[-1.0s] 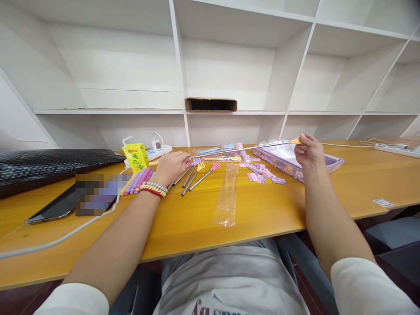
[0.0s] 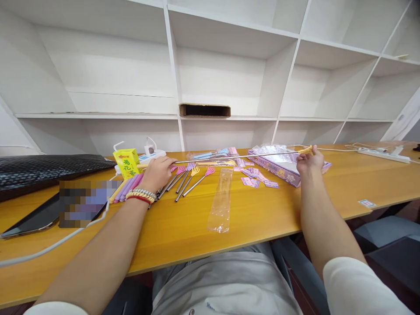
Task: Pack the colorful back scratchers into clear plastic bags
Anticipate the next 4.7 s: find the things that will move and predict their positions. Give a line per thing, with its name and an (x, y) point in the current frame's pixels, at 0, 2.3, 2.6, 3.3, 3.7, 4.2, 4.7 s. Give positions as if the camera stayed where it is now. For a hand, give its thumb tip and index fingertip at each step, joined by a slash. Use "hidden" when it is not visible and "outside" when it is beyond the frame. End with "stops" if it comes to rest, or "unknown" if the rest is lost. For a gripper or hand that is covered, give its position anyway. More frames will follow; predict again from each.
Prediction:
yellow telescopic back scratcher: (226, 157) (224, 163) (225, 162) (202, 166) (207, 178) (214, 170) (220, 158)
left hand: (172, 165)/(177, 162) (171, 166)/(163, 165) (171, 165)/(169, 163) (186, 172)/(176, 174) (201, 181)/(196, 181) (208, 175)/(204, 174) (171, 165)/(173, 164)

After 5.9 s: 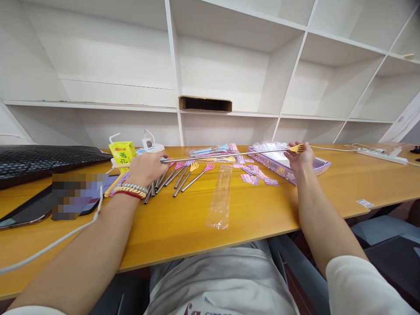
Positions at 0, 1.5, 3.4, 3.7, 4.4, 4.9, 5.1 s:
yellow telescopic back scratcher: (213, 157) (234, 161) (241, 164) (239, 166) (234, 167) (227, 175) (227, 175)
clear plastic bag: (220, 198) (220, 198) (218, 173) (214, 158) (201, 150) (166, 138) (162, 138)
left hand: (168, 162)/(167, 158) (222, 184)/(220, 181) (209, 179)/(208, 179) (207, 168)/(206, 171) (217, 178)/(214, 176) (196, 159)/(193, 162) (200, 161)/(196, 163)
right hand: (305, 144)/(297, 143) (236, 155)/(234, 161) (234, 159)/(242, 169) (227, 168)/(238, 171) (225, 171)/(234, 175) (225, 177)/(235, 182) (225, 177)/(234, 182)

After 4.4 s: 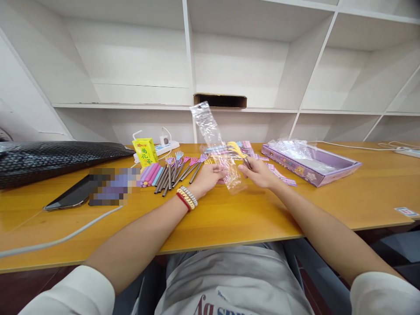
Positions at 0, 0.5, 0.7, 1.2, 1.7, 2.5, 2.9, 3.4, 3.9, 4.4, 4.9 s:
yellow telescopic back scratcher: (249, 164) (240, 172) (240, 171) (240, 172) (235, 170) (226, 166) (225, 164) (219, 163) (219, 164) (215, 167) (211, 166)
clear plastic bag: (216, 145) (183, 134) (180, 133) (194, 142) (185, 137) (190, 153) (194, 153) (197, 157) (200, 155) (205, 163) (206, 163)
left hand: (231, 174)/(228, 173) (210, 155)/(207, 158) (214, 156)/(210, 159) (227, 168)/(224, 163) (221, 160)/(218, 160) (223, 166)/(222, 167) (216, 159)/(215, 165) (224, 167)/(224, 175) (222, 166)/(224, 167) (210, 157)/(210, 158) (208, 157)/(209, 159)
right hand: (239, 167)/(248, 172) (238, 174)/(249, 179) (239, 173)/(248, 179) (237, 174)/(247, 180) (237, 179)/(242, 179) (236, 178)/(240, 176) (237, 174)/(239, 173) (238, 166)/(235, 164) (234, 175)/(237, 175) (242, 188)/(228, 172) (237, 186)/(234, 172)

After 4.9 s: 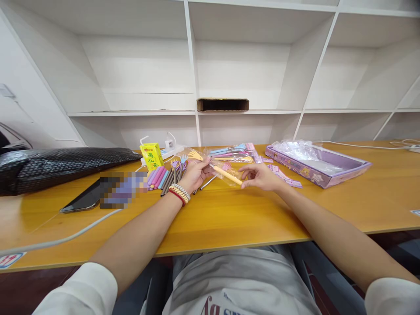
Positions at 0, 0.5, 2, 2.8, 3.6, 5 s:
yellow telescopic back scratcher: (215, 168) (215, 164) (221, 169) (211, 163) (222, 164) (237, 173)
clear plastic bag: (210, 165) (214, 166) (221, 170) (210, 161) (218, 158) (237, 175)
left hand: (212, 159)/(213, 161) (225, 166)/(225, 169) (234, 177)/(230, 173) (227, 173)/(222, 166) (239, 195)/(236, 179) (227, 194)/(233, 181)
right hand: (241, 187)/(238, 174) (238, 188)/(233, 171) (235, 199)/(233, 183) (236, 186)/(234, 187) (235, 190)/(243, 184) (267, 159)/(267, 161)

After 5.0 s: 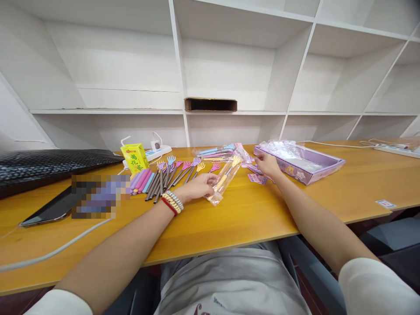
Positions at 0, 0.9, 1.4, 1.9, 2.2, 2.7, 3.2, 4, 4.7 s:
clear plastic bag: (226, 176) (230, 178) (231, 177) (230, 176) (229, 176) (230, 171) stops
pink-purple label card: hidden hidden hidden hidden (256, 162) (253, 158) (257, 155) stops
left hand: (216, 196)/(222, 183) (213, 188)/(220, 180) (211, 190)/(219, 184) (209, 186)/(215, 178) (208, 186)/(214, 176) (210, 182)/(215, 171) stops
right hand: (255, 159)/(255, 161) (248, 179)/(260, 177) (252, 178)/(252, 175) (252, 168)/(253, 162) (257, 167)/(256, 160) (252, 162)/(256, 163) (255, 160)/(260, 162) (257, 158)/(261, 150) (256, 158)/(255, 154)

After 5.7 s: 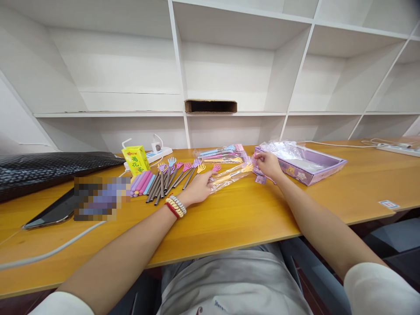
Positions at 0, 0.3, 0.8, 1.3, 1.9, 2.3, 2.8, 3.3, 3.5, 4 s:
right hand: (259, 160)/(254, 160) (261, 160)/(260, 150) (262, 160)/(261, 155) (259, 164)/(263, 158) (256, 163)/(258, 159) (258, 167)/(258, 161) (258, 166)/(260, 160) (257, 166)/(260, 162) (253, 167)/(255, 163) (256, 166)/(259, 165)

